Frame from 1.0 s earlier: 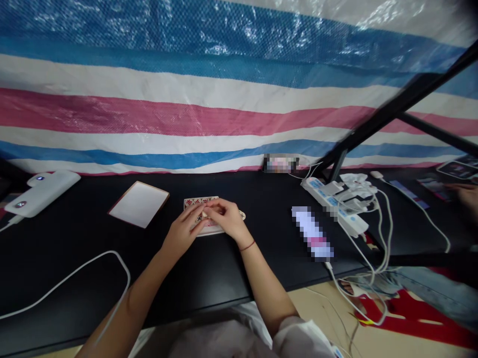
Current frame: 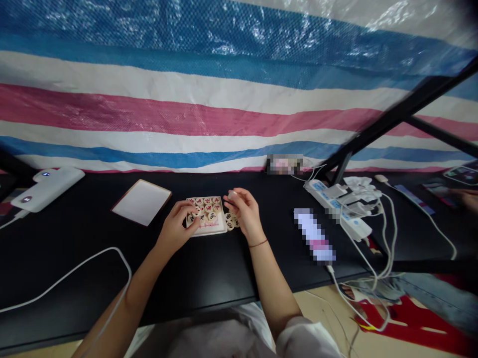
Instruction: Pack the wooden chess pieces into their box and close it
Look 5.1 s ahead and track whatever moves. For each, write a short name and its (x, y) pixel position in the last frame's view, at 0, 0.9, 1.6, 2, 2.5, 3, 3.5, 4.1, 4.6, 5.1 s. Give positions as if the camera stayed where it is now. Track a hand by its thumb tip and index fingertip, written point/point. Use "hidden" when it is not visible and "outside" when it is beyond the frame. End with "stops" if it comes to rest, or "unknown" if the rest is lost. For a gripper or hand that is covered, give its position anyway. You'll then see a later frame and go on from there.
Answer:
round wooden chess piece: (232, 194) (231, 197) (220, 216) stops
round wooden chess piece: hidden hidden hidden hidden hidden hidden (235, 207) (192, 216) (192, 229) (191, 231)
round wooden chess piece: hidden hidden hidden hidden hidden hidden hidden (197, 211) (208, 206) (207, 208)
left hand: (196, 216)/(197, 214) (218, 220)/(220, 221) (211, 221)/(218, 207) (210, 220)/(216, 207) (203, 222)/(206, 204) (188, 216)/(192, 204) (188, 215)/(193, 207) (191, 220)/(193, 213) (195, 232)/(195, 231) (197, 234)/(198, 235)
right hand: (232, 195)/(234, 192) (230, 201)/(230, 194) (220, 220)/(219, 218) (219, 219)/(219, 217) (233, 210)/(230, 207) (233, 210)/(230, 207) (238, 208)/(229, 204) (192, 216)/(193, 208) (203, 210)/(204, 205) (202, 211)/(203, 206)

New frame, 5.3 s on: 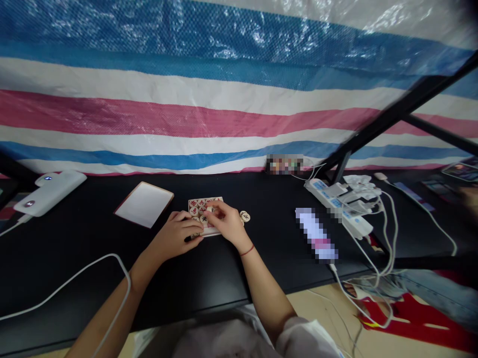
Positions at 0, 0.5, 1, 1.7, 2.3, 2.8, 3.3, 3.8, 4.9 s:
round wooden chess piece: (210, 210) (209, 225) (199, 230) hidden hidden hidden hidden hidden hidden
round wooden chess piece: (245, 216) (245, 216) (245, 216) (243, 215) (245, 216) (209, 219) (196, 222) (205, 229) hidden
round wooden chess piece: hidden hidden hidden hidden hidden (217, 214) (222, 208) (226, 208) (218, 216)
left hand: (201, 236)/(203, 235) (196, 235)/(198, 227) (195, 236)/(196, 224) (201, 234)/(204, 229) (206, 235)/(201, 234) (208, 223)/(213, 211) (202, 221)/(202, 221) (208, 231)/(208, 230) (207, 235)/(205, 233)
right hand: (205, 213)/(205, 208) (207, 227)/(200, 221) (199, 231)/(198, 231) (235, 213)/(229, 210) (247, 219)/(236, 213) (208, 220)/(207, 210) (221, 209)/(219, 204) (225, 207)/(222, 206) (212, 221)/(216, 217)

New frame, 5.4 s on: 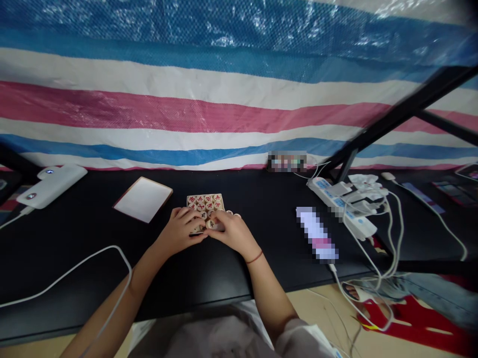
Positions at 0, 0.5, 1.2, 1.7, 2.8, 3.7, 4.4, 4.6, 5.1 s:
round wooden chess piece: hidden hidden hidden (241, 216) (228, 201) (230, 200) (214, 219) stops
left hand: (205, 231)/(202, 228) (203, 231)/(200, 226) (208, 229)/(211, 218) (208, 228)/(211, 216) (202, 211)/(205, 207) (214, 226)/(212, 227) (209, 225)/(208, 216) (210, 225)/(209, 216) (212, 226)/(217, 219)
right hand: (205, 232)/(210, 224) (210, 227)/(205, 228) (233, 219)/(223, 213) (241, 222)/(234, 211) (223, 205)/(223, 199) (227, 204)/(226, 198) (213, 223)/(212, 219) (211, 222)/(211, 221) (235, 222)/(230, 206)

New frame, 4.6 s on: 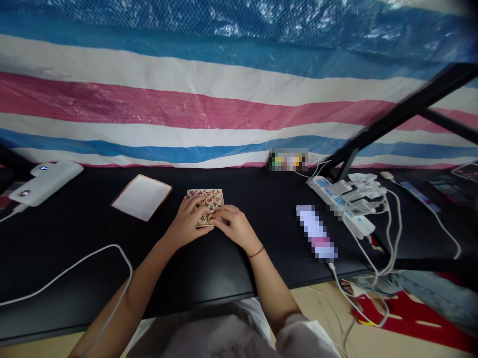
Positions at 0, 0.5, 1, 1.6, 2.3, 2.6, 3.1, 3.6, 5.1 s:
round wooden chess piece: (231, 211) (231, 211) (230, 212) (229, 210) (228, 212) (228, 212) (227, 214) (228, 213) (222, 216)
left hand: (210, 224)/(209, 214) (212, 225)/(217, 217) (212, 224)/(216, 214) (211, 225)/(217, 215) (216, 225)/(220, 216) (214, 223)/(217, 217) (216, 224)/(218, 217) (218, 224)/(218, 220) (207, 224)/(209, 214)
right hand: (211, 221)/(211, 220) (236, 221)/(230, 205) (231, 224)/(225, 209) (234, 216)/(225, 207) (224, 224)/(221, 214) (221, 224)/(220, 214) (225, 222)/(222, 215) (228, 217)/(227, 211) (222, 223)/(221, 218)

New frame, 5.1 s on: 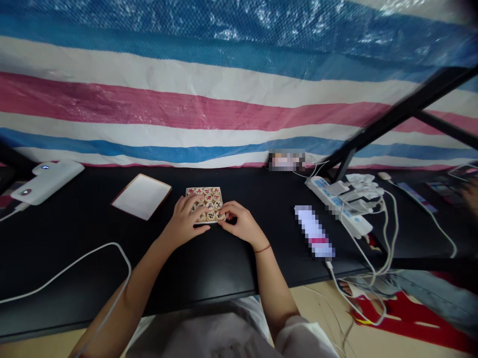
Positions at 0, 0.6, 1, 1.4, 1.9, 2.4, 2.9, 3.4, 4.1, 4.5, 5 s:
chess box lid, yellow outside and white inside: (141, 196) (139, 188) (201, 198) (203, 204) (203, 207) (200, 202) stops
left hand: (206, 223)/(208, 213) (155, 195)/(155, 195) (173, 192)/(177, 188) (182, 199)/(184, 196) (185, 208)/(184, 205) (180, 202)/(179, 202) (173, 195)/(172, 204) (174, 194)/(172, 204) stops
right hand: (221, 222)/(220, 217) (220, 217)/(219, 207) (218, 208)/(226, 188) (219, 204)/(218, 194) (218, 210)/(219, 199) (213, 203)/(216, 195) (226, 193)/(226, 199) (225, 191)/(224, 197) (224, 194)/(225, 202) stops

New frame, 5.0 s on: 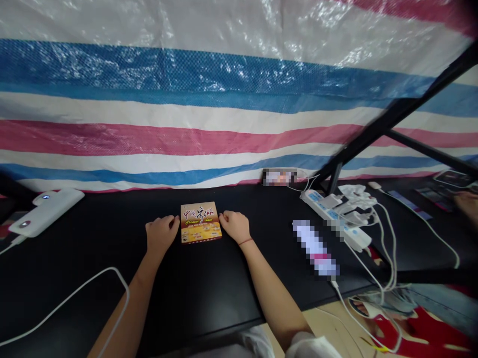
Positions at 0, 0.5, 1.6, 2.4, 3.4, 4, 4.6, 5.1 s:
chess box lid, yellow outside and white inside: (200, 222) (200, 222) (200, 222) (199, 221) (157, 221) (149, 232) stops
square box base holding chess pieces: hidden hidden hidden (201, 231) (200, 222) (195, 224) (189, 228) (190, 228)
left hand: (176, 218)/(173, 228) (177, 219)/(174, 227) (177, 220)/(175, 228) (185, 222)/(188, 214) (134, 217)/(132, 214) (173, 225)/(178, 221) (178, 214)/(177, 214) (196, 219)/(194, 218)
right hand: (222, 215)/(225, 224) (222, 215)/(225, 224) (222, 216)/(226, 225) (217, 212)/(214, 213) (219, 217)/(214, 219) (214, 221)/(210, 224) (209, 224)/(205, 227) (200, 228)/(194, 216)

